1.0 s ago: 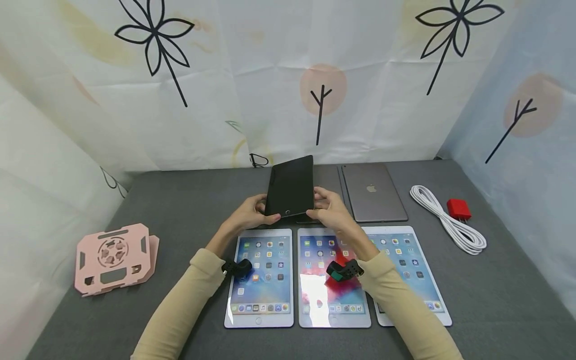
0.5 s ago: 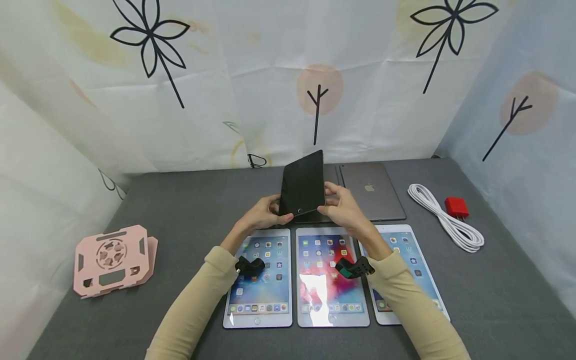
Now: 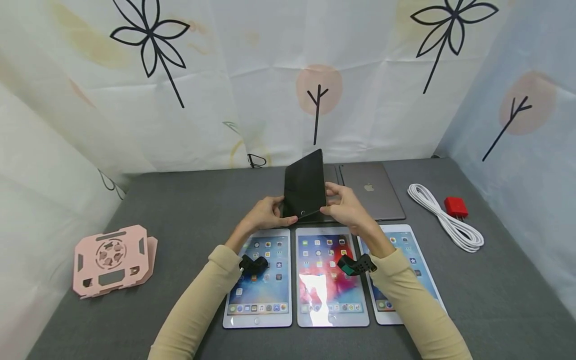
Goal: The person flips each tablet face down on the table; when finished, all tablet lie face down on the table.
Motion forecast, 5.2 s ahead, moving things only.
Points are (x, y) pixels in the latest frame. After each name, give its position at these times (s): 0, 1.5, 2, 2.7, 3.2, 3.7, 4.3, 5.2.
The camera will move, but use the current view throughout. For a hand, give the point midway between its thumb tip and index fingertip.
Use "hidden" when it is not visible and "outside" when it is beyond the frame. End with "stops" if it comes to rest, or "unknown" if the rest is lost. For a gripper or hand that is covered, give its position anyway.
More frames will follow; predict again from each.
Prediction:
space gray tablet with black screen: (305, 186) (281, 175) (274, 180) (268, 182) (260, 187) (262, 186) (265, 194) (267, 195)
left hand: (288, 208) (272, 176) (268, 183) (257, 187) (241, 195) (241, 195) (244, 207) (247, 212)
right hand: (322, 195) (275, 188) (277, 206) (275, 211) (277, 211) (280, 209) (281, 210) (283, 213)

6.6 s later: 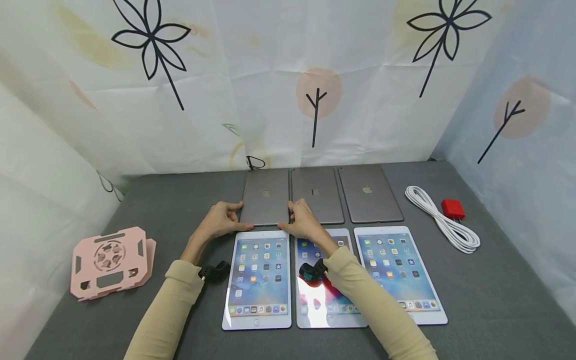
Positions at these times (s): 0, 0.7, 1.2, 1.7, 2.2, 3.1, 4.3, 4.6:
left hand: (246, 215) (244, 215) (251, 217) (303, 226) (345, 235) (360, 244) (363, 254) (366, 255)
right hand: (282, 219) (281, 214) (294, 218) (351, 230) (402, 241) (403, 241) (412, 232) (415, 228)

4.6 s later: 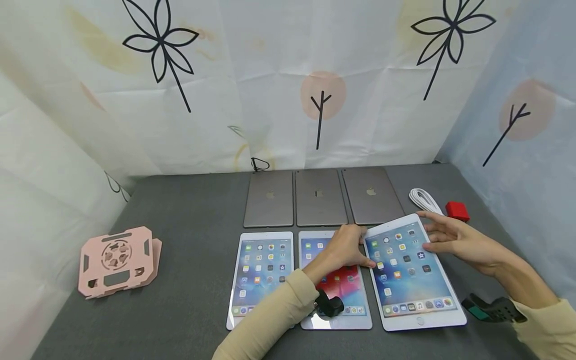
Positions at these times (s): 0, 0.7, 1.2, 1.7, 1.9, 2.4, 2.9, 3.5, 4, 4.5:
gold-backed white tablet with blue wallpaper: (412, 271) (417, 271) (419, 269) (413, 269) (407, 270) (389, 269) (385, 272) (392, 273) (401, 274) (404, 273)
left hand: (370, 257) (384, 258) (394, 256) (396, 223) (394, 218) (379, 219) (368, 222) (365, 229) (370, 240) (372, 242)
right hand: (419, 230) (421, 222) (415, 219) (406, 218) (400, 223) (385, 238) (383, 242) (397, 241) (404, 239) (405, 239)

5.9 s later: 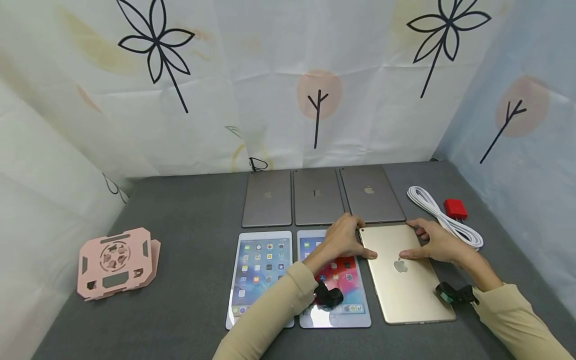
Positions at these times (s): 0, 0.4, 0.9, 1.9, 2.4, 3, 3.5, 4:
left hand: (370, 242) (371, 243) (371, 244) (309, 239) (303, 245) stops
right hand: (405, 240) (406, 241) (398, 241) (348, 243) (343, 243) stops

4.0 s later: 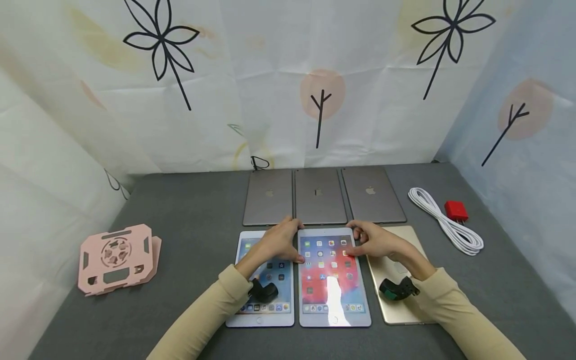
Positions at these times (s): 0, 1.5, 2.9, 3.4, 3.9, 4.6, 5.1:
gold-backed white tablet with red wallpaper: (332, 276) (331, 273) (363, 272) (366, 269) (366, 267) (361, 267) (358, 267)
left hand: (305, 246) (305, 246) (341, 247) (348, 246) (351, 245) (349, 236) (348, 214)
right hand: (344, 242) (346, 232) (371, 219) (370, 217) (363, 215) (357, 215) (351, 216)

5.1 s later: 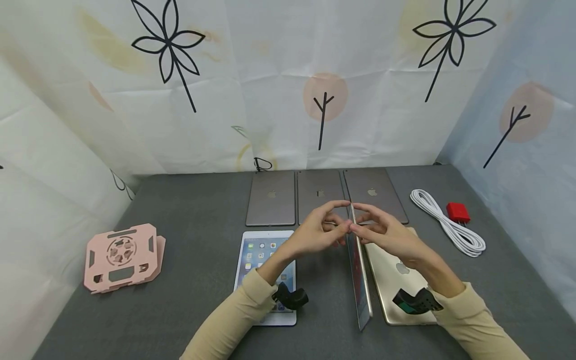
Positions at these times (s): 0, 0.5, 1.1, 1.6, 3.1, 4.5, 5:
gold-backed white tablet with red wallpaper: (360, 267) (355, 266) (346, 267) (341, 270) (331, 274) stops
left hand: (350, 214) (349, 215) (337, 217) (326, 219) (304, 238) (306, 242) (307, 243)
right hand: (354, 216) (350, 222) (346, 238) (343, 240) (343, 240) (342, 245) (341, 245)

